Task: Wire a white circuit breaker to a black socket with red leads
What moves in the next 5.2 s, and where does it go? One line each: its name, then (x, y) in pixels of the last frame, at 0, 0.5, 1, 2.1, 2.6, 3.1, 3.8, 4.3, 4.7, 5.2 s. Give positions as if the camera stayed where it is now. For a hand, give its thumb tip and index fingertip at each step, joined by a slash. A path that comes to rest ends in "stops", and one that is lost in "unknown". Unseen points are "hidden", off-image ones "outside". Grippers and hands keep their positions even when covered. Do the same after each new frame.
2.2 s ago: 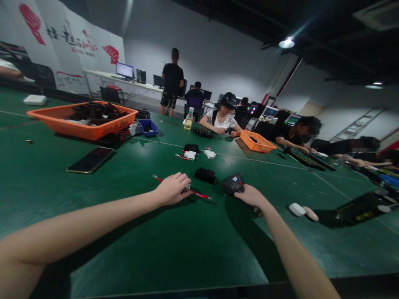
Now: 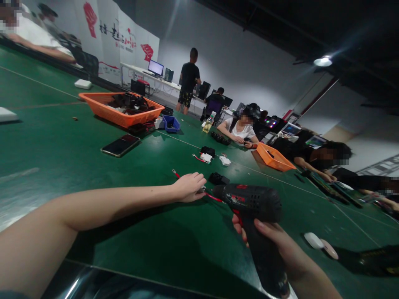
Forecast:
black and red cordless drill: (254, 216) (254, 214) (274, 199) (257, 197) (276, 202) (274, 207) stops
black socket: (218, 179) (218, 179) (218, 179) (218, 179) (218, 179) (218, 179) (227, 186) (231, 190) (232, 200) (228, 202)
left hand: (205, 194)/(202, 186) (205, 193)/(203, 187) (206, 194)/(204, 186) (207, 194)/(209, 192) stops
right hand: (250, 218)/(235, 217) (249, 216)/(236, 218) (265, 204)/(253, 196) (252, 202)/(260, 205) (248, 199)/(250, 190) (231, 202)/(231, 189) (239, 195)/(239, 195) (251, 191)/(243, 199) (254, 191)/(247, 203) (247, 194)/(244, 209)

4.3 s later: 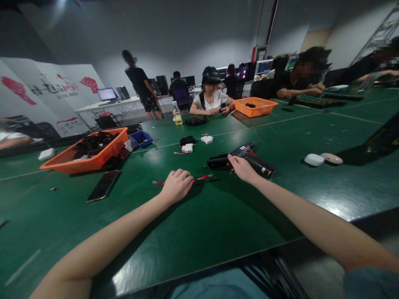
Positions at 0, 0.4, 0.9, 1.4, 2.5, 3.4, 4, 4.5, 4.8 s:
black socket: (220, 163) (226, 171) (225, 174) (227, 175) (225, 176) (225, 175) (222, 176) stops
right hand: (228, 155)/(228, 165) (231, 153)/(233, 167) (228, 160)/(235, 173) (233, 162)/(235, 168) (233, 163)/(230, 167) (232, 163)/(231, 169) (230, 162)/(230, 171) stops

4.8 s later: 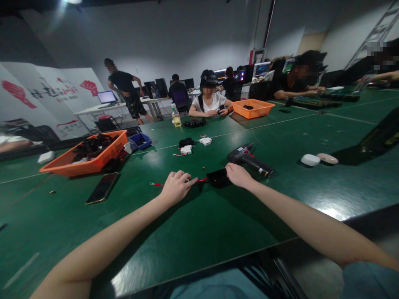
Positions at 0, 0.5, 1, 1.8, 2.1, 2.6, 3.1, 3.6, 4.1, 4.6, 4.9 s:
small metal screw: (203, 168) (203, 168) (203, 168) (203, 168) (205, 165) (228, 161) hidden hidden hidden hidden hidden
left hand: (190, 185)/(198, 179) (190, 185)/(197, 179) (190, 184)/(194, 179) (186, 183)/(188, 181) (186, 183)/(187, 182) (188, 182)/(190, 180) stops
right hand: (228, 166)/(226, 174) (223, 166)/(225, 175) (218, 167)/(223, 177) (207, 163)/(207, 164) (206, 164)/(207, 164) (230, 161)/(227, 162) (230, 164)/(225, 163) (231, 166)/(226, 167) (233, 173)/(229, 174) (231, 172)/(228, 173) (229, 172)/(228, 172)

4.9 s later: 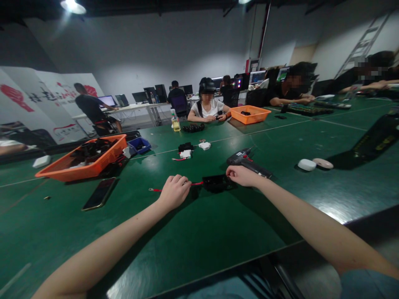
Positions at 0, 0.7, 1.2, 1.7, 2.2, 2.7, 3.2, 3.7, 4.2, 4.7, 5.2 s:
right hand: (229, 177)/(228, 176) (230, 177)/(228, 176) (230, 176)/(229, 176) (231, 177)/(229, 177) (232, 172)/(230, 176) (228, 172)/(234, 177) (236, 169)/(239, 173) (255, 194)/(269, 196) (290, 236)/(311, 244) (233, 190)/(236, 187) (235, 182)/(234, 181)

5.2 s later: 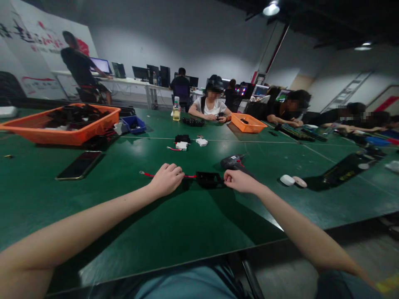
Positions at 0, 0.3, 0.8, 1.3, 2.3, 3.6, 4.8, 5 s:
right hand: (227, 182)/(226, 181) (220, 171)/(217, 170) (201, 164)/(199, 166) (204, 167)/(200, 167) (203, 175)/(201, 174) stops

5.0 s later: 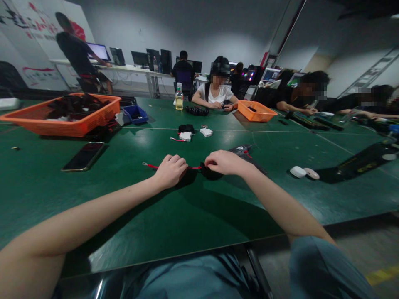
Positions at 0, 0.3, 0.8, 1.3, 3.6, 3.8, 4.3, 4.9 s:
black and red cordless drill: (244, 155) (244, 155) (239, 155) (238, 154) (242, 142) (243, 143) (231, 148) (244, 146)
right hand: (209, 166)/(207, 168) (210, 164)/(209, 166) (237, 158)/(247, 156) (236, 160)/(243, 162) (227, 147)/(227, 149) (228, 148)/(229, 150) (219, 159)/(222, 152) (230, 153)/(231, 150)

